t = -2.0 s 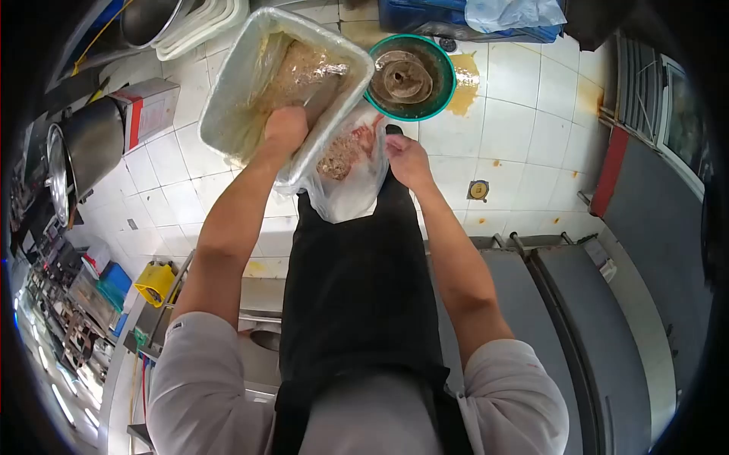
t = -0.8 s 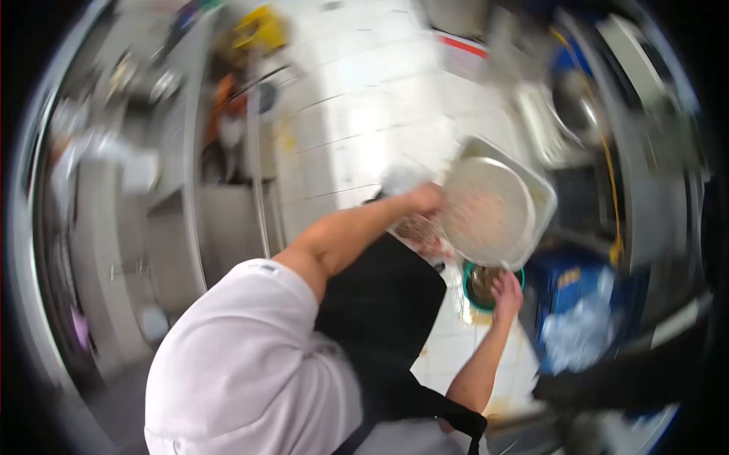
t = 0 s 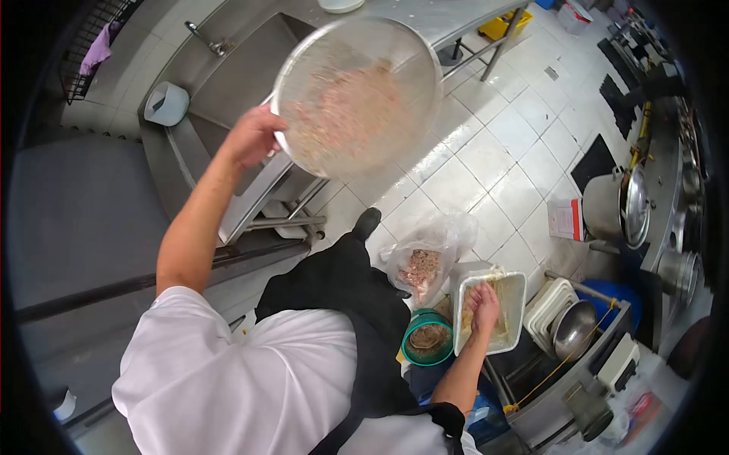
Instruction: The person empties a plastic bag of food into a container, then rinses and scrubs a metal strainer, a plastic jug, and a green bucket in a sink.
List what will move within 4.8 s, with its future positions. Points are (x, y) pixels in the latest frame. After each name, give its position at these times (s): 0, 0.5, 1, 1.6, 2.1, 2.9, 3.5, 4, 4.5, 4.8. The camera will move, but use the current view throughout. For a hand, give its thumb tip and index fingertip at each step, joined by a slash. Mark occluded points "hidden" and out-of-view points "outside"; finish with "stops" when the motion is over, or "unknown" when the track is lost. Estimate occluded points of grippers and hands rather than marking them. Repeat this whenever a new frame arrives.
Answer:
round metal mesh strainer: (355, 98) (271, 103) (285, 87) hidden hidden hidden hidden hidden hidden hidden
clear plastic bag of food scraps: (427, 259) (427, 259) (427, 259) (427, 259) (421, 251) (436, 252) (424, 249) (427, 256) (434, 268) (437, 271)
left hand: (285, 122)/(297, 112) (258, 115)/(262, 114) (250, 126)/(256, 126) (412, 90)/(421, 84) (424, 243)/(417, 248) (424, 265)/(418, 269) (404, 256)/(400, 257) (421, 250)/(421, 254) (438, 288)/(447, 286) (447, 296)/(447, 291)
right hand: (484, 288)/(482, 283) (436, 241)/(435, 240) (425, 277)/(424, 277) (425, 293)/(422, 292) (433, 288)/(436, 289) (418, 266)/(417, 266) (454, 243)/(469, 242) (419, 270)/(420, 266) (430, 295)/(454, 290) (438, 284)/(458, 276)

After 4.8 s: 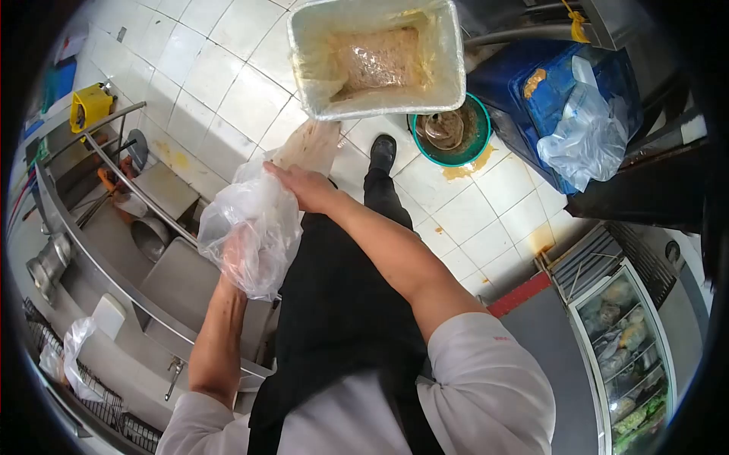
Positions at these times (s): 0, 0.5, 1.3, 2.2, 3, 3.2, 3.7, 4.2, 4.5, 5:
clear plastic bag of food scraps: (268, 205) (196, 261) hidden outside (363, 42) (384, 46) (384, 46) hidden hidden hidden
left hand: (265, 231)/(267, 219) (144, 326)/(141, 296) unknown
right hand: (286, 200)/(272, 166) (220, 243)/(217, 232) unknown

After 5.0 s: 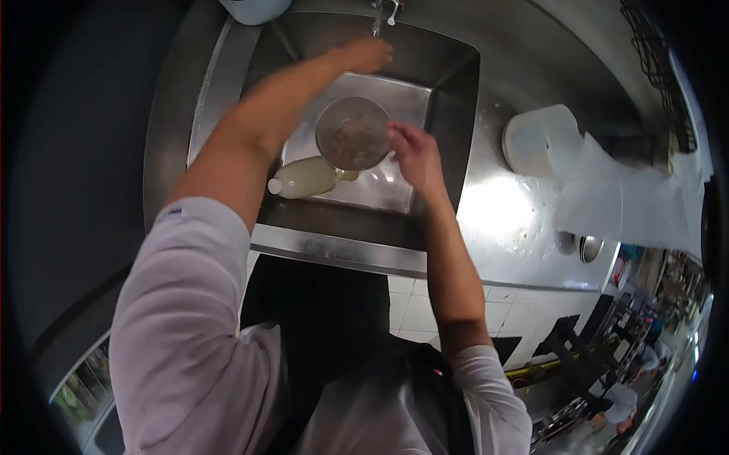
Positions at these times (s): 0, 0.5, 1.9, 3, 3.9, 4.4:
round metal mesh strainer: (353, 133) (350, 132) (332, 97) (347, 96) (369, 79) (375, 82)
left hand: (383, 59)/(384, 54) (326, 125)/(320, 127) (312, 113)/(306, 97) (351, 85)/(352, 80) (369, 65)/(367, 62) (370, 58)/(364, 65)
right hand: (391, 131)/(390, 127) (349, 61)/(344, 66) (360, 93)/(356, 92) (351, 60)/(346, 61) (400, 52)/(399, 50) (605, 157)/(602, 158)

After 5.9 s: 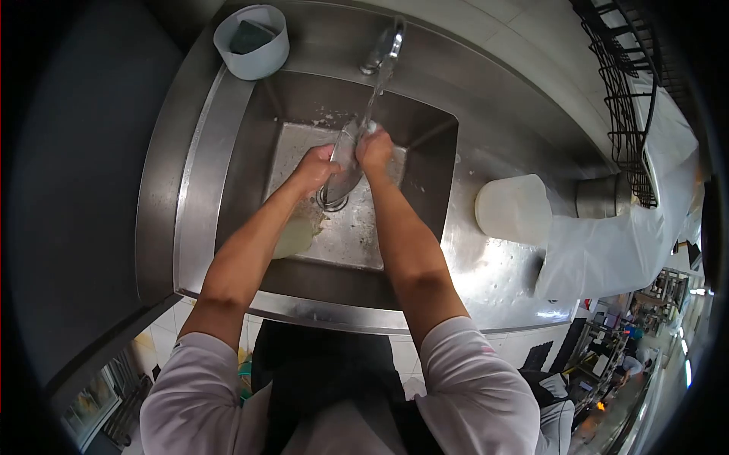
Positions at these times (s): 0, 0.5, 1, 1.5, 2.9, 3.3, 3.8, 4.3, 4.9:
round metal mesh strainer: (345, 165) (335, 165) (333, 140) (326, 147) (334, 186) (336, 159) (332, 154) (333, 147) (341, 167)
green scouring pad: (370, 130) (352, 139) (329, 156) (360, 158) (342, 119) (345, 141) (350, 144) (355, 155) (340, 136)
left hand: (341, 167)/(351, 155) (335, 147)/(340, 138) (320, 127)/(318, 125) (307, 137)/(314, 133) (326, 156)/(332, 157) (329, 154)/(333, 146) (329, 153)/(330, 144) (331, 155)/(333, 143) (334, 158)/(338, 153)
right hand: (359, 132)/(364, 134) (341, 136)/(348, 125) (326, 171)/(334, 147) (353, 160)/(366, 145) (334, 125)/(344, 117) (342, 150)/(352, 134) (342, 151)/(351, 139) (353, 166)/(357, 145) (347, 149)/(340, 130)

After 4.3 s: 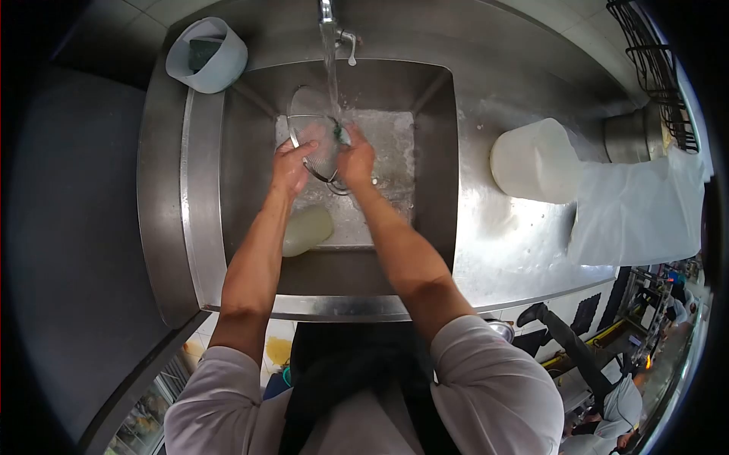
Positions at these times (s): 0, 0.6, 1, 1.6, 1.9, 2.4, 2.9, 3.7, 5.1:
round metal mesh strainer: (314, 134) (331, 152) (333, 144) (340, 133) (346, 135) (339, 148) (352, 150) (346, 155) (333, 165)
green scouring pad: (344, 135) (318, 121) (395, 143) (325, 167) (351, 137) (330, 154) (316, 140) (338, 150) (384, 133)
left hand: (313, 144)/(313, 130) (321, 144)/(326, 137) (289, 138)/(303, 134) (322, 144)/(324, 145) (324, 165)/(325, 148) (315, 170)/(321, 159) (321, 174)/(331, 167) (320, 179)/(325, 167) (294, 149)/(299, 168)
right hand: (343, 148)/(343, 124) (329, 133)/(316, 116) (388, 140)/(388, 139) (328, 176)/(320, 158) (358, 147)/(351, 136) (339, 162)/(329, 149) (319, 143)/(317, 132) (347, 157)/(336, 149) (381, 114)/(394, 118)

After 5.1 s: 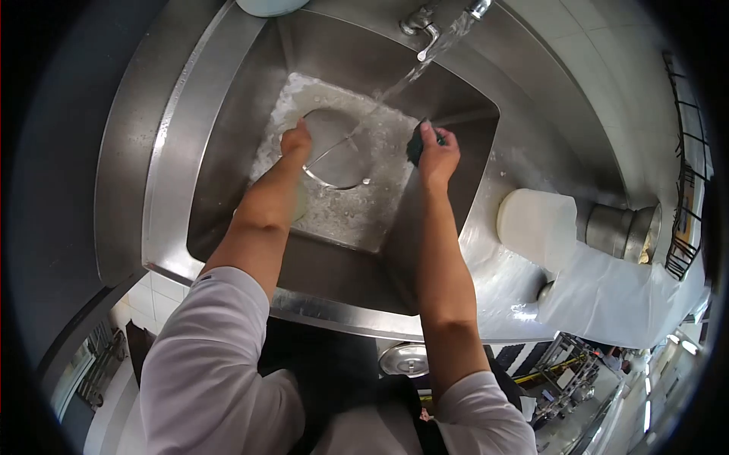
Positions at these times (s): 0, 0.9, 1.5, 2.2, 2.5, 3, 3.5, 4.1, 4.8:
round metal mesh strainer: (335, 148) (368, 130) (369, 126) (376, 111) (404, 129) (410, 114) (390, 123) (345, 96) (372, 148)
green scouring pad: (419, 142) (397, 78) (390, 79) (398, 100) (477, 131) (545, 235) (546, 201) (369, 109) (410, 93)
left hand: (303, 116)/(297, 137) (370, 113)/(380, 107) (369, 113)/(369, 99) (388, 111)/(385, 105) (427, 92)/(415, 91) (404, 79)/(388, 84) (387, 105)/(394, 104) (342, 83)/(349, 78) (366, 122)/(376, 122)
right hand: (426, 123)/(434, 131) (392, 91)/(399, 76) (381, 76)/(391, 65) (389, 79)/(416, 76) (486, 132)/(491, 114) (550, 232)/(546, 216) (551, 210)/(559, 183) (373, 119)/(380, 101) (419, 97)/(417, 91)

